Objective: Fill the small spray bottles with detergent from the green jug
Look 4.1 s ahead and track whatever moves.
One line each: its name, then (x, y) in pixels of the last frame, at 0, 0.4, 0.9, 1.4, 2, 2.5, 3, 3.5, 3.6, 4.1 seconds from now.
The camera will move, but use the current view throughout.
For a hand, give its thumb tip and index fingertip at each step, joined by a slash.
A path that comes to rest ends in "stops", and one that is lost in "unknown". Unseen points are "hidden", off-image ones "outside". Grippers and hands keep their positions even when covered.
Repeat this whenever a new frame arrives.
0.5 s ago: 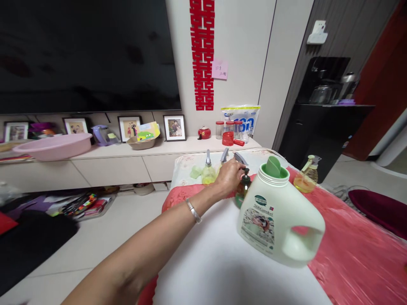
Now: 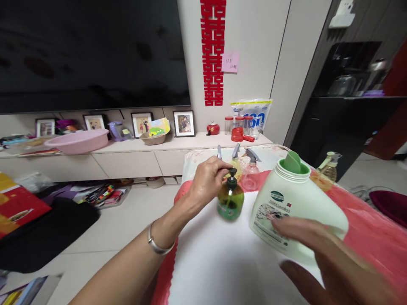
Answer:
dark green pump bottle: (230, 200) (228, 227) (236, 247) (232, 241) (229, 236) (222, 229) (225, 227) (225, 231) (225, 231) (225, 235)
left hand: (225, 169)/(234, 168) (219, 179)/(227, 177) (227, 201)/(238, 190) (221, 204)/(227, 196) (219, 203)/(222, 197) (204, 203)/(207, 196) (206, 204)/(207, 197) (206, 205)/(208, 199) stops
right hand: (275, 253)/(274, 221) (229, 255)/(239, 199) (260, 254)/(228, 217) (248, 244)/(225, 215) (240, 240)/(227, 208) (239, 227)/(222, 212) (231, 236)/(230, 210) (239, 228)/(223, 215) (236, 232)/(224, 213) (241, 232)/(220, 217)

